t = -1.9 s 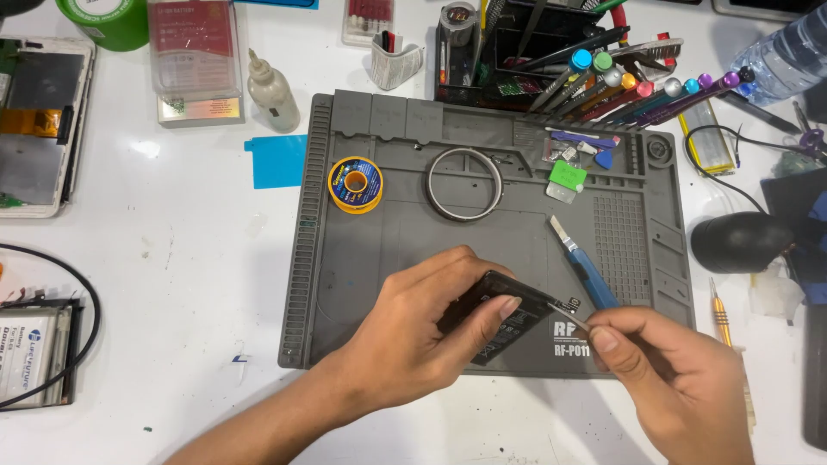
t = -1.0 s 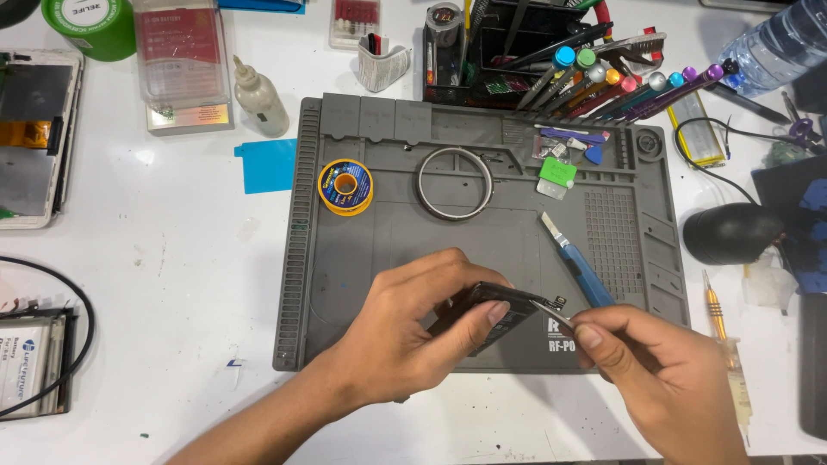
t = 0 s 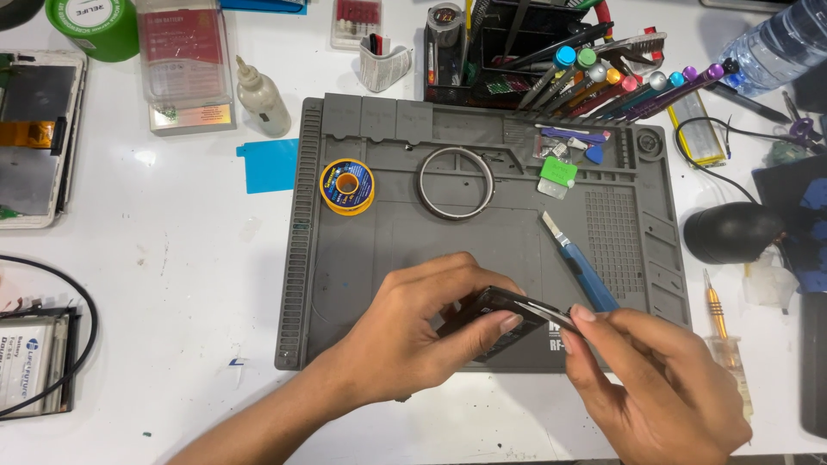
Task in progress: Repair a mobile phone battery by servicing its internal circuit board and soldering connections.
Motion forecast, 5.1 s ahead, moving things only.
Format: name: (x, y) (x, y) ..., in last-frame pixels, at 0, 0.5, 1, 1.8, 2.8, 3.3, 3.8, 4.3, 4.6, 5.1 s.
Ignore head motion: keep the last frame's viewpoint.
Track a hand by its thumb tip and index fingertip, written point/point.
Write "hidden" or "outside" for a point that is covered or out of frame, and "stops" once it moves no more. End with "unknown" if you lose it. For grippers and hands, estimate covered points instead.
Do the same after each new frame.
black phone battery: (498, 320) (517, 290) (497, 269) (479, 240) (483, 247) (476, 243) (482, 243) (482, 245) (486, 244) (490, 250)
metal tweezers: (574, 325) (584, 317) (594, 345) (497, 352) (497, 343) (492, 342) (489, 343) (494, 343) (491, 343) (503, 350)
left hand: (510, 319)/(518, 300) (497, 294)/(463, 286) (465, 261)/(472, 243) (459, 254)/(470, 198) (469, 264)/(474, 210) (468, 263)/(474, 212) (471, 263)/(479, 209) (473, 268)/(481, 215) stops
right hand: (578, 325)/(582, 307) (529, 339)/(571, 301) (563, 354)/(573, 321) (491, 362)/(494, 332) (492, 349)/(492, 336) (493, 352)/(479, 334) (497, 352)/(475, 339) (491, 349)/(490, 332) (497, 351)/(477, 335) (493, 348)/(500, 335)

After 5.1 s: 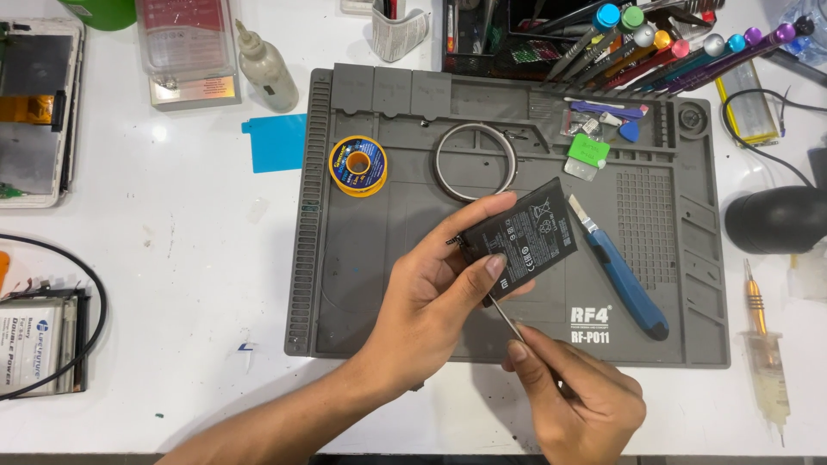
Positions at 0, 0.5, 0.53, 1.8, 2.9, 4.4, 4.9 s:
black phone battery: (517, 239) (509, 237) (509, 236) (506, 225) (507, 224) (493, 216) (498, 220)
metal tweezers: (525, 345) (526, 339) (526, 338) (508, 333) (508, 329) (517, 328) (509, 326)
left hand: (501, 261)/(512, 200) (493, 255)/(500, 196) (493, 255)/(500, 196) (489, 250)/(498, 190) (487, 247)/(495, 190) (461, 231)/(473, 179) (468, 241)/(479, 188)
right hand: (514, 342)/(521, 328) (513, 345)/(523, 322) (513, 345)/(524, 322) (504, 339)/(498, 318) (505, 337)/(505, 315) (516, 328)/(525, 319) (502, 324)/(513, 312)

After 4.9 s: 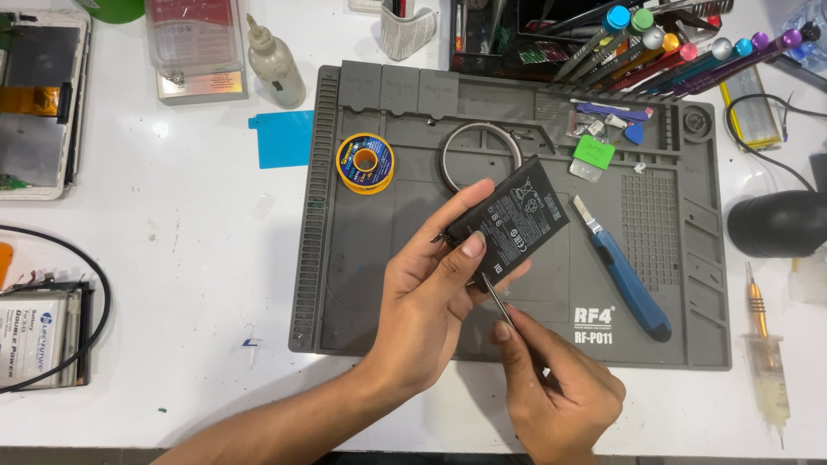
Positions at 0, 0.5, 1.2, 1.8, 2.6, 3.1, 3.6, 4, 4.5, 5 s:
metal tweezers: (514, 328) (504, 335) (510, 323) (502, 338) (512, 331) (499, 327) (503, 334) (501, 325) (488, 316) (483, 324)
left hand: (476, 242)/(487, 189) (469, 235)/(478, 184) (478, 248)/(488, 193) (477, 245)/(489, 191) (470, 239)/(489, 192) (474, 239)/(494, 201) (467, 240)/(478, 186) (471, 247)/(478, 216) (468, 244)/(479, 201) (470, 240)/(481, 190)
right hand: (506, 326)/(517, 314) (510, 326)/(513, 324) (510, 323)/(515, 319) (510, 327)/(512, 333) (512, 326)/(517, 325) (504, 330)/(510, 327) (502, 335)/(512, 325) (495, 326)/(506, 313) (486, 328)/(495, 317) (486, 333)/(494, 326)

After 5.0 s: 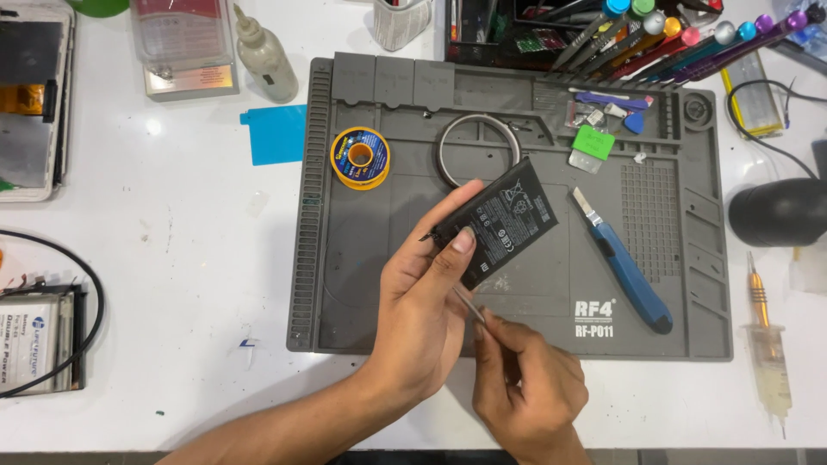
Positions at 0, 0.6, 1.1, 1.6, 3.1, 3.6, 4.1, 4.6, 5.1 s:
black phone battery: (496, 223) (512, 223) (506, 218) (508, 225) (507, 221) (507, 225) (518, 226) (557, 262) (582, 260)
metal tweezers: (482, 320) (523, 304) (517, 307) (513, 300) (514, 292) (509, 292) (518, 299) (574, 321) (574, 321)
left hand: (467, 236)/(478, 184) (477, 237)/(476, 209) (479, 244)/(470, 218) (478, 244)/(468, 224) (473, 247)/(474, 205) (476, 244)/(475, 205) (485, 249)/(489, 202) (523, 282)/(523, 240) (535, 284)/(511, 261)
right hand: (486, 330)/(493, 322) (518, 315)/(527, 291) (512, 308)/(518, 295) (518, 306)/(520, 302) (526, 300)/(521, 296) (531, 302)/(522, 295) (521, 315)/(532, 296) (667, 286)/(614, 219) (602, 268)/(601, 251)

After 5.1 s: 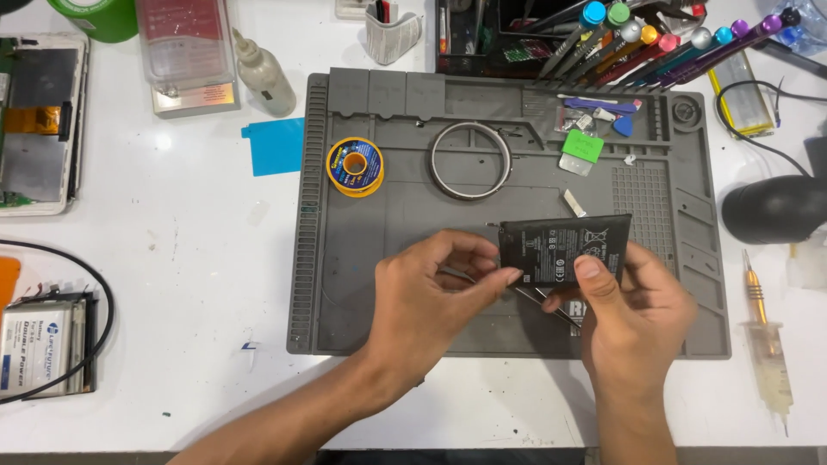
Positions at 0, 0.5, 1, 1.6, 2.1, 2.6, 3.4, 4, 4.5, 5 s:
black phone battery: (563, 252) (561, 251) (566, 251) (550, 261) (504, 241) (506, 287) (510, 309) (511, 317) (509, 303) (529, 311)
metal tweezers: (548, 302) (548, 302) (548, 302) (548, 302) (548, 302) (627, 312) (608, 318) (593, 305) (613, 309) (581, 293)
left hand: (517, 276)/(494, 255) (503, 270)/(498, 270) (514, 273)/(504, 286) (508, 262)/(488, 232) (482, 247)/(490, 233) (496, 260)/(508, 254) (518, 291)/(522, 285) (525, 305)/(528, 293) (510, 266)/(512, 269) (508, 270)/(522, 258)
right hand: (583, 259)/(584, 244) (575, 262)/(576, 252) (594, 252)/(578, 248) (570, 271)/(572, 262) (592, 263)/(578, 256) (634, 283)/(640, 267) (588, 313)/(586, 291) (586, 312)/(625, 297) (614, 276)/(596, 265) (521, 308)/(515, 297)

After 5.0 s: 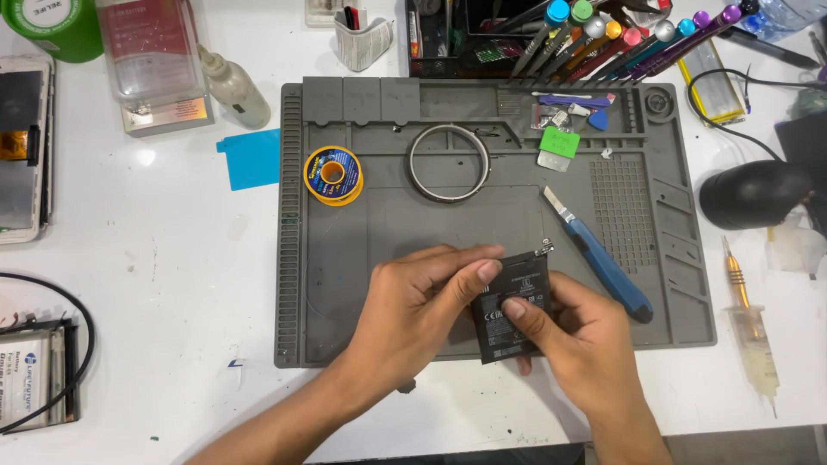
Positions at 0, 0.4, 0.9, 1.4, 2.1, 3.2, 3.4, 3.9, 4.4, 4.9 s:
metal tweezers: (562, 289) (535, 278) (498, 263) stops
left hand: (489, 268)/(504, 255) (484, 268)/(488, 264) (473, 267)/(476, 274) (484, 276)/(485, 267) (499, 297)/(493, 272) (492, 283)/(491, 287) (475, 278)/(479, 292) (475, 278)/(475, 295) (479, 284)/(485, 294) (478, 290)/(481, 301)
right hand: (506, 305)/(500, 294) (514, 297)/(513, 290) (511, 300)/(507, 294) (506, 306)/(506, 296) (505, 312)/(503, 307) (503, 318)/(498, 312) (501, 318)/(508, 330) (503, 319)/(520, 338) (508, 324)/(514, 338) (506, 325)/(513, 334)

